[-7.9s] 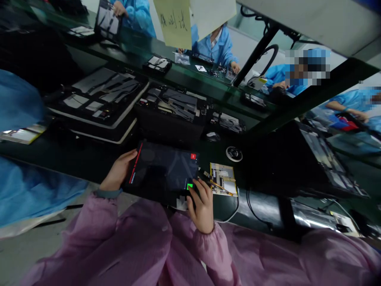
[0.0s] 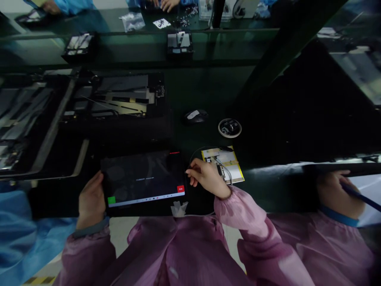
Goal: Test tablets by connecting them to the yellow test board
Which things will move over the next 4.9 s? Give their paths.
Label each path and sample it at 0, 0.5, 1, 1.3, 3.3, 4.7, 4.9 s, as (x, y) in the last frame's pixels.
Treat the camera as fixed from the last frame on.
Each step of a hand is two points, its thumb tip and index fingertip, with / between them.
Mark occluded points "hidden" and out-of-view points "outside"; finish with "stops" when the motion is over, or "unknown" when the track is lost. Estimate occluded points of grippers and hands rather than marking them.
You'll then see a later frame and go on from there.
black tablet: hidden hidden (154, 171) (154, 171) (147, 176) stops
right hand: (185, 170)/(190, 170) (189, 173)/(185, 169) (188, 172)/(185, 170) (188, 171)/(185, 171) (100, 159)/(107, 153) (167, 240)/(159, 234) (173, 211)/(165, 200)

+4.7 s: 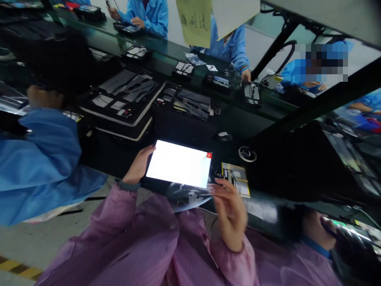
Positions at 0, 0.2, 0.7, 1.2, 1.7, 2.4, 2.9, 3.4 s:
black tablet: (180, 164) (179, 165) (175, 166) (172, 167) stops
orange flex cable: (229, 189) (229, 189) (227, 189) (238, 192) (239, 196) (228, 192) (235, 194) hidden
right hand: (216, 202)/(212, 197) (211, 191)/(207, 182) (235, 177)/(234, 171) (239, 180)/(235, 171) (243, 198)/(235, 194) (232, 198)/(227, 198) (256, 188)/(241, 189) (225, 180)/(225, 177)

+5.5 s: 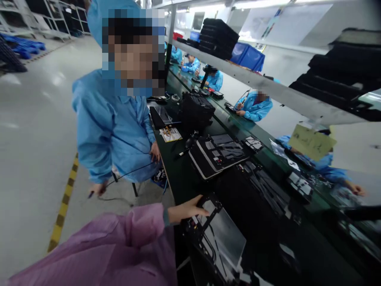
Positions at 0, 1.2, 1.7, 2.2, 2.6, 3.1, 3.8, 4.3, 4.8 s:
black tablet: (219, 241) hidden hidden hidden hidden hidden (255, 169) stops
black tablet: (267, 191) (267, 191) (268, 191) (268, 191) (274, 194) (277, 194) (234, 266) (221, 240) (219, 241)
left hand: (208, 213)/(209, 202) (210, 233)/(211, 241) (211, 233)/(212, 239) (255, 213)/(256, 205) (252, 210)/(248, 206) (255, 192)/(254, 204) (200, 227)/(205, 211) (214, 244)/(223, 238) (220, 245)/(218, 245)

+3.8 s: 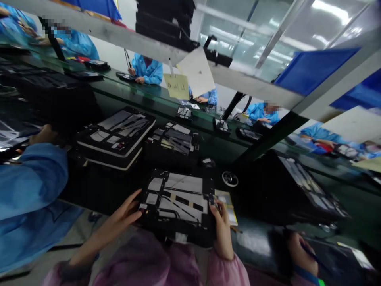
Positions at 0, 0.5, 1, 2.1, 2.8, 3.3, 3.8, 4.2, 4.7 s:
black tablet: (177, 203) (167, 195) (168, 196) (170, 195) (177, 205) (166, 208) (162, 206) (166, 204) (168, 197)
orange flex cable: (236, 230) (236, 230) (236, 230) (236, 230) (236, 230) (236, 230) (236, 230) (236, 230) (246, 200)
left hand: (141, 208)/(145, 190) (164, 203)/(169, 191) (170, 197)/(169, 199) (149, 214)/(145, 190) (143, 194)/(140, 195) (150, 189)/(146, 174) unknown
right hand: (213, 203)/(214, 200) (179, 203)/(179, 192) (177, 205)/(177, 199) (204, 201)/(199, 198) (223, 200)/(216, 199) (205, 197)/(202, 195) (198, 200)/(193, 195) (206, 200)/(203, 203) (220, 221)/(219, 214)

